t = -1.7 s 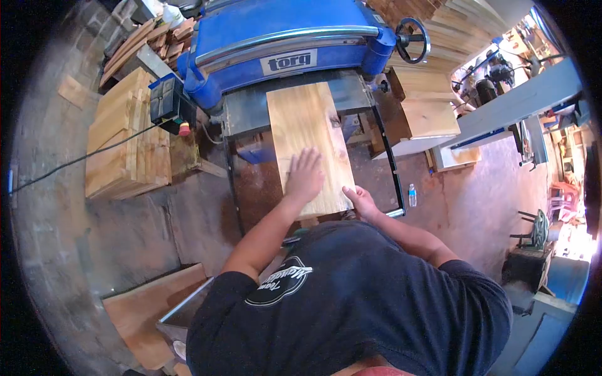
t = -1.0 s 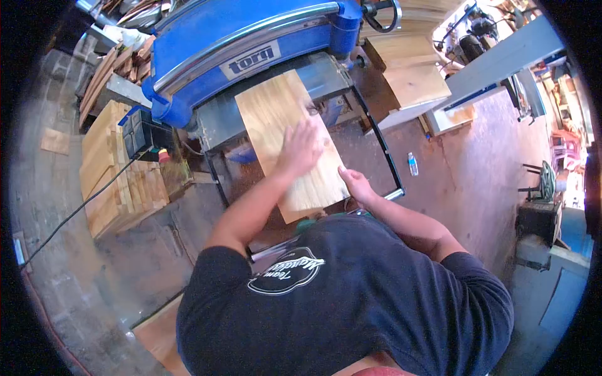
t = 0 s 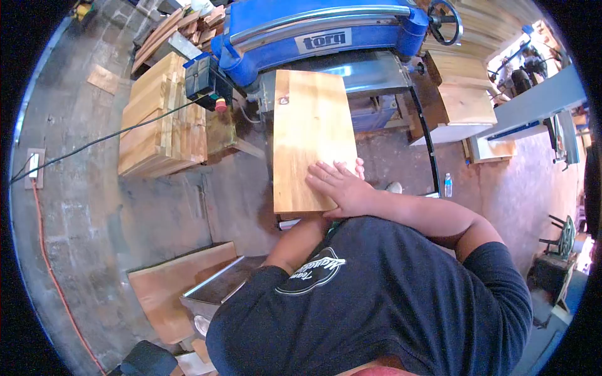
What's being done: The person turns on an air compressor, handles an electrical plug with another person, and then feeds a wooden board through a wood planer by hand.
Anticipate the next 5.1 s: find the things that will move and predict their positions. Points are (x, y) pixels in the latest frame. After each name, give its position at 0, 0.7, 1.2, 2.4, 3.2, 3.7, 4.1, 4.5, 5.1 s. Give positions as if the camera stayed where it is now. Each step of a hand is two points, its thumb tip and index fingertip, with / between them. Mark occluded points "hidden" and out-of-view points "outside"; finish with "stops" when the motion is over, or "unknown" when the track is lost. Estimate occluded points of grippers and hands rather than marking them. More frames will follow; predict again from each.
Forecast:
wooden board with dark knots: (313, 136) (321, 135) (322, 132) (322, 125) (316, 137) (356, 118) (377, 135) (376, 134) (381, 131)
left hand: (321, 164)/(342, 162) (330, 166)/(349, 163) (333, 164)/(352, 162) (336, 168)/(348, 169) (342, 169)/(354, 167) (346, 155)/(351, 151) (363, 155)/(354, 128) (400, 117)/(399, 96) (397, 159)/(406, 141)
right hand: (329, 216)/(311, 176) (336, 213)/(313, 188) (336, 214)/(314, 187) (315, 70)/(324, 60) (336, 218)/(310, 181) (370, 200)/(360, 147) (395, 180)/(392, 169) (392, 181)/(389, 167) (419, 160)/(392, 164)

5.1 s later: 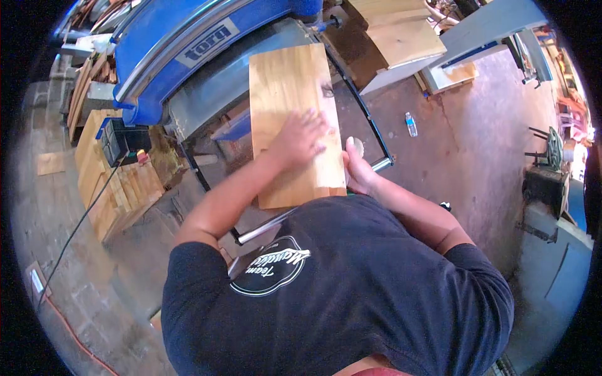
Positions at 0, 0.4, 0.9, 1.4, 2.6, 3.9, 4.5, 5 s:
wooden board with dark knots: (294, 122) (291, 131) (275, 144) (254, 124) (252, 106) (253, 109) (251, 107) (250, 105)
left hand: (322, 146)/(327, 122) (319, 204)/(325, 183) (300, 220)/(309, 208) (289, 185)/(281, 156) (283, 153)/(280, 131) (282, 158)/(280, 134) unknown
right hand: (348, 139)/(319, 152) (347, 141)/(315, 153) (312, 182)/(305, 167) (293, 131)/(289, 138) (372, 136)/(377, 135) (374, 139)/(378, 141) (370, 135)/(376, 133) (376, 138)/(378, 138)

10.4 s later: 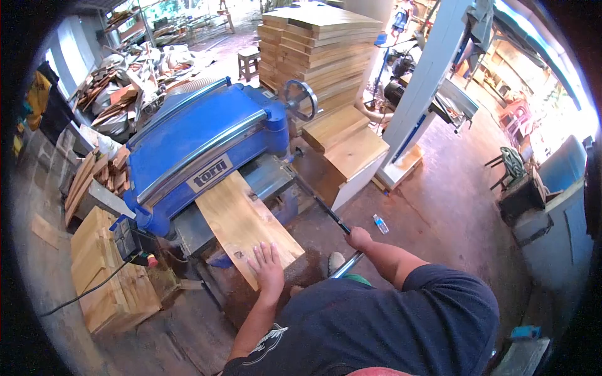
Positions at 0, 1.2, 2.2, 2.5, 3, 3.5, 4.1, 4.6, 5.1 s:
wooden board with dark knots: (245, 226) (244, 227) (243, 228) (243, 227) (243, 226) (240, 223) (233, 215) (231, 205) (228, 196)
left hand: (274, 261)/(271, 245) (274, 262)/(271, 245) (274, 260)/(268, 244) (274, 261)/(268, 245) (277, 273)/(257, 247) (275, 267)/(255, 242) (266, 252)/(244, 230) (258, 241)/(241, 221) (335, 185)/(329, 179)
right hand: (344, 235)/(347, 233) (345, 234)/(351, 232) (338, 233)/(340, 222) (289, 238)/(288, 243) (285, 235)/(287, 242) (280, 231)/(282, 238) (268, 220)/(272, 227) (281, 221)/(284, 218) (340, 167)/(341, 169)

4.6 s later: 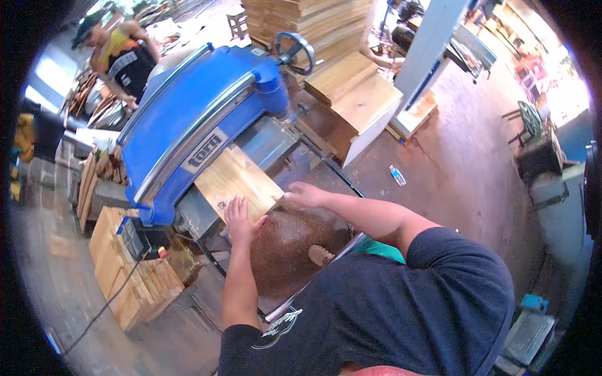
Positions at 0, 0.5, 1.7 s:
left hand: (265, 217)/(244, 197) (344, 145)/(337, 139) (347, 138)/(336, 142)
right hand: (287, 193)/(290, 188) (349, 122)/(350, 124) (390, 116)/(384, 116)

